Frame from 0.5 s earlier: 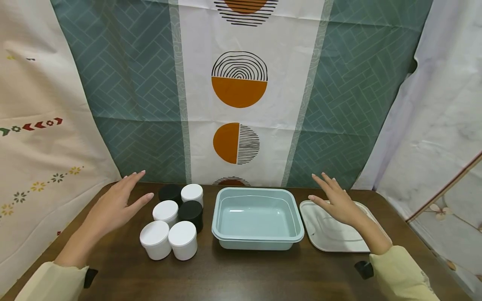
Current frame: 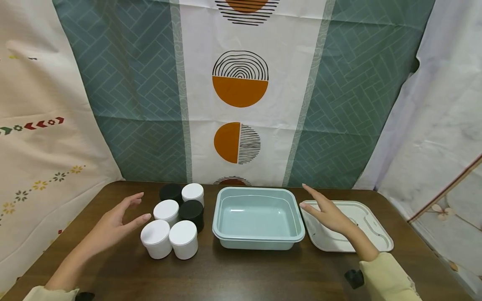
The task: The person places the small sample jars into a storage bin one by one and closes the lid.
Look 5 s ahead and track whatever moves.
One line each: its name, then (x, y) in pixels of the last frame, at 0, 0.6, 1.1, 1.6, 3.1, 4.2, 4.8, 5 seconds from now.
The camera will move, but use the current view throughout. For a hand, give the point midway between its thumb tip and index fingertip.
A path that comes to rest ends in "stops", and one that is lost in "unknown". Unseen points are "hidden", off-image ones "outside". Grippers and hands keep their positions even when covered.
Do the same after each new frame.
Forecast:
white sample jar: (157, 239) (157, 239) (156, 238) (149, 230) (226, 204) (274, 220) (283, 224) (283, 224)
left hand: (143, 205) (153, 230) (155, 232) (146, 223) (223, 198) (275, 217) (283, 224) (284, 224)
right hand: (301, 195) (292, 204) stops

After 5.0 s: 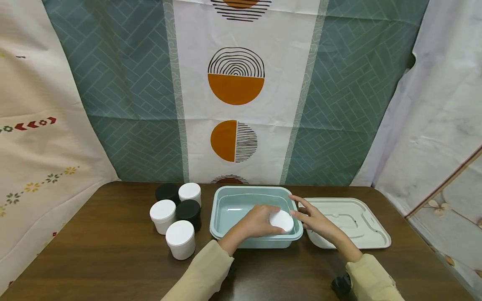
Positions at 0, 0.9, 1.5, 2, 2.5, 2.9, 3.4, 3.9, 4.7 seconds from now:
white sample jar: (181, 240) (181, 240) (181, 240) (181, 240) (181, 239) (180, 240) (181, 230) (203, 208) (252, 200)
left hand: (281, 222) (240, 208) (195, 213) (181, 227) (180, 235) (179, 235) (179, 225) (201, 203) (251, 195)

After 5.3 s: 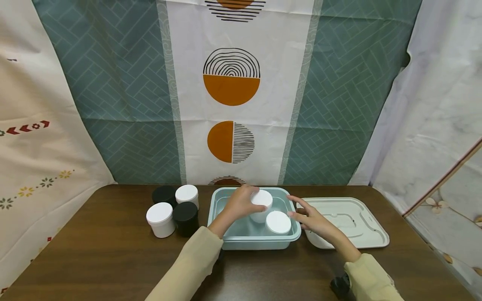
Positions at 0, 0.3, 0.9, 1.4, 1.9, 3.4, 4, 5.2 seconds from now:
white sample jar: (261, 206) (262, 208) (267, 207) (275, 205) stops
white sample jar: (160, 220) (160, 220) (160, 220) (160, 220) (160, 220) (159, 220) (155, 215) (203, 193)
left hand: (261, 199) (262, 203) (264, 205) (268, 203) (255, 198) (158, 213) (153, 209) (200, 187)

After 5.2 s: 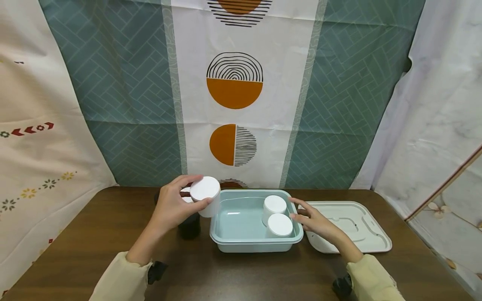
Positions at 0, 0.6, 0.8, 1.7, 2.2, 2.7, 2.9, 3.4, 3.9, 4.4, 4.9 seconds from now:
white sample jar: (206, 196) (246, 211) (252, 218) (255, 225) stops
black sample jar: (189, 227) (189, 227) (189, 227) (189, 227) (189, 227) (189, 227) (189, 227) (188, 222) (189, 222) (189, 216) (193, 204)
left hand: (203, 190) (245, 206) (252, 214) (254, 225) (235, 214) (199, 209) (189, 209) (185, 214) (185, 215) (185, 209) (190, 197)

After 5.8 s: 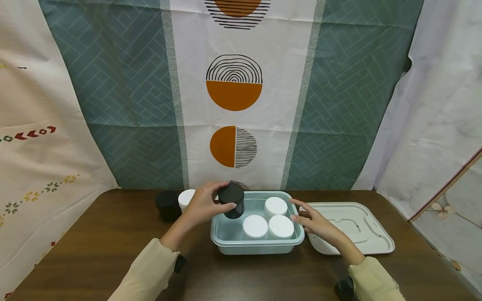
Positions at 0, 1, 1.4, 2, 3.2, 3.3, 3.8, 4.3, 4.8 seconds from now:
black sample jar: (232, 201) (246, 208) (250, 208) stops
left hand: (229, 195) (245, 205) (248, 205) (248, 203) (183, 187) (179, 187) (166, 193) unknown

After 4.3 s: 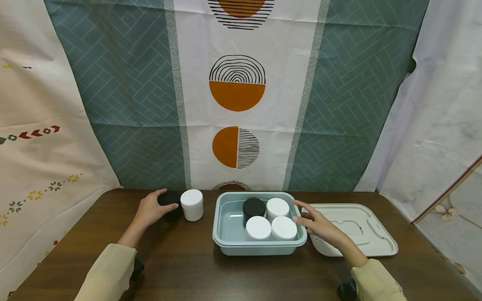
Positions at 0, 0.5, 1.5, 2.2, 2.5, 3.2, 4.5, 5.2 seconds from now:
black sample jar: (168, 205) (165, 203) (175, 187) (209, 196) (222, 204) (233, 222) (234, 227) (234, 227)

